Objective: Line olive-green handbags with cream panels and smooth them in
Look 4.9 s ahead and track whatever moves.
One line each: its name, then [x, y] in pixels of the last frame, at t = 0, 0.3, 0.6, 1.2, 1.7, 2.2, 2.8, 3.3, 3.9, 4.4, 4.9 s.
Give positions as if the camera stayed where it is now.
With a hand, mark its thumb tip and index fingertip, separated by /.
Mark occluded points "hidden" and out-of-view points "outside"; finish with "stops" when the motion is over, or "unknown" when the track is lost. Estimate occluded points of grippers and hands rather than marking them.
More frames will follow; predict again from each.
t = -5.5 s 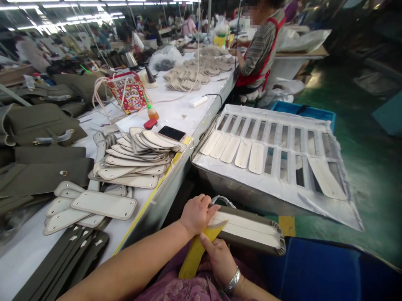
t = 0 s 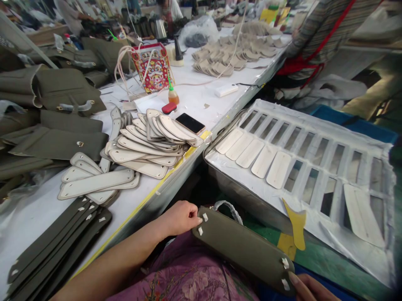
olive-green handbag: [229, 217] [237, 218] [255, 228] [258, 234] [256, 230] [245, 223] [228, 210] [224, 208] [240, 219] [243, 224] [250, 227]
olive base panel with white tabs: [244, 249] [244, 246] [254, 254] [243, 251] [241, 249] [243, 244] [243, 248] [240, 246] [241, 247] [234, 244] [248, 253]
left hand: [202, 220]/[193, 224] [203, 221]/[193, 224] [224, 237]/[241, 225] [282, 289]/[294, 264] [289, 297]/[294, 262] [269, 292]/[282, 282] [203, 220]/[193, 218] [201, 219]/[193, 216] [240, 263]/[250, 231] [266, 285]/[274, 253] [217, 256]/[233, 226]

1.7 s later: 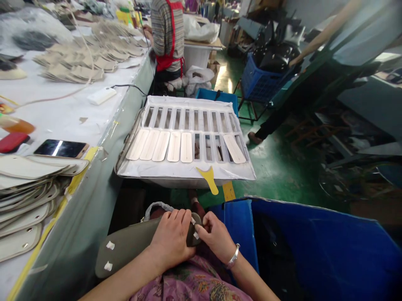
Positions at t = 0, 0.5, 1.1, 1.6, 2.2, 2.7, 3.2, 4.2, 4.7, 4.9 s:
olive-green handbag: [158, 213] [141, 217] [119, 220] [115, 220] [141, 216] [145, 217] [152, 215] [157, 216] [153, 221] [147, 220]
olive base panel with white tabs: [148, 242] [143, 238] [138, 244] [134, 245] [148, 241] [142, 243] [155, 240] [145, 244] [142, 248] [144, 249]
left hand: [193, 242]/[191, 214] [165, 260]/[174, 242] [92, 252]/[81, 260] [90, 253]/[78, 259] [143, 258]/[145, 221] [174, 251]/[175, 221] [134, 268]/[137, 228] [189, 246]/[194, 216] [187, 252]/[186, 217] [168, 260]/[167, 224]
right hand: [197, 226]/[205, 227] [180, 227]/[178, 208] [103, 275]/[96, 239] [107, 268]/[100, 236] [184, 230]/[185, 221] [181, 232]/[184, 222] [185, 232]/[183, 219] [198, 231]/[206, 241] [193, 235]/[196, 222] [190, 239]/[190, 224]

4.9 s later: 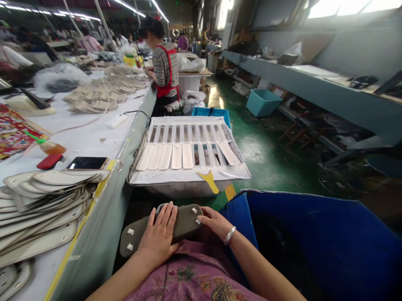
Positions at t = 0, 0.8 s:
olive-green handbag: [162, 207] [173, 209]
left hand: [181, 237]/[178, 208] [194, 232]/[196, 200]
right hand: [196, 218]/[195, 210] [203, 208]/[193, 214]

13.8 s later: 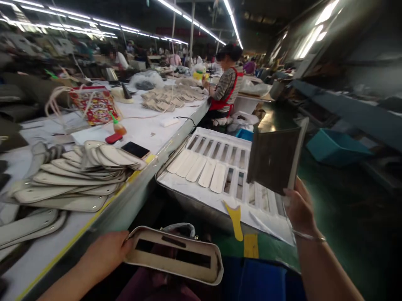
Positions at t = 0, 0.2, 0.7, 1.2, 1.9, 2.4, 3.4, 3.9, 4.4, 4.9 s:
olive-green handbag shell: hidden [161, 263] [162, 268] [162, 278] [151, 282] [154, 281] [152, 279] [158, 278] [157, 274] [160, 269]
bag lining with cream base panel: [276, 159] [201, 210] [175, 225] [169, 251] [158, 260] [156, 261] [159, 255] [161, 255] [163, 252] [170, 253]
right hand: [281, 190]/[285, 176] [230, 229]/[229, 202] [202, 251]/[205, 224] [202, 270]/[188, 248] [188, 286]/[173, 263] [183, 299]/[171, 269] [190, 280]/[175, 260] [190, 289]/[177, 262] [191, 290]/[177, 258] [209, 265]/[206, 273]

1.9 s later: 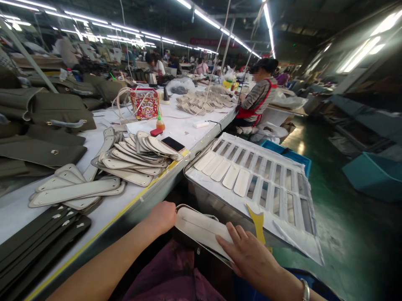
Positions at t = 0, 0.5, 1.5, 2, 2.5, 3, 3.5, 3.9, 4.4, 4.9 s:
olive-green handbag shell: [198, 247] [201, 246] [202, 243] [206, 243] [205, 240] [204, 240] [202, 241] [203, 244] [203, 244] [207, 248]
bag lining with cream base panel: [204, 232] [204, 231] [205, 227] [208, 228] [209, 227] [211, 230] stops
left hand: [173, 210]/[172, 214] [174, 208]/[174, 213] [173, 210]/[183, 199] [177, 216]/[177, 222] [208, 253]/[207, 241] [200, 237]/[209, 239] [199, 239]/[209, 239] [197, 244]/[208, 242] [193, 238]/[197, 244] [205, 255]/[227, 241]
right hand: [230, 257]/[218, 236] [229, 262]/[217, 240] [234, 252]/[219, 234] [233, 258]/[220, 237] [234, 259]/[220, 234] [245, 249]/[240, 255] [229, 258]/[223, 272] [230, 261]/[223, 262] [236, 253]/[229, 250] [244, 259]/[240, 259]

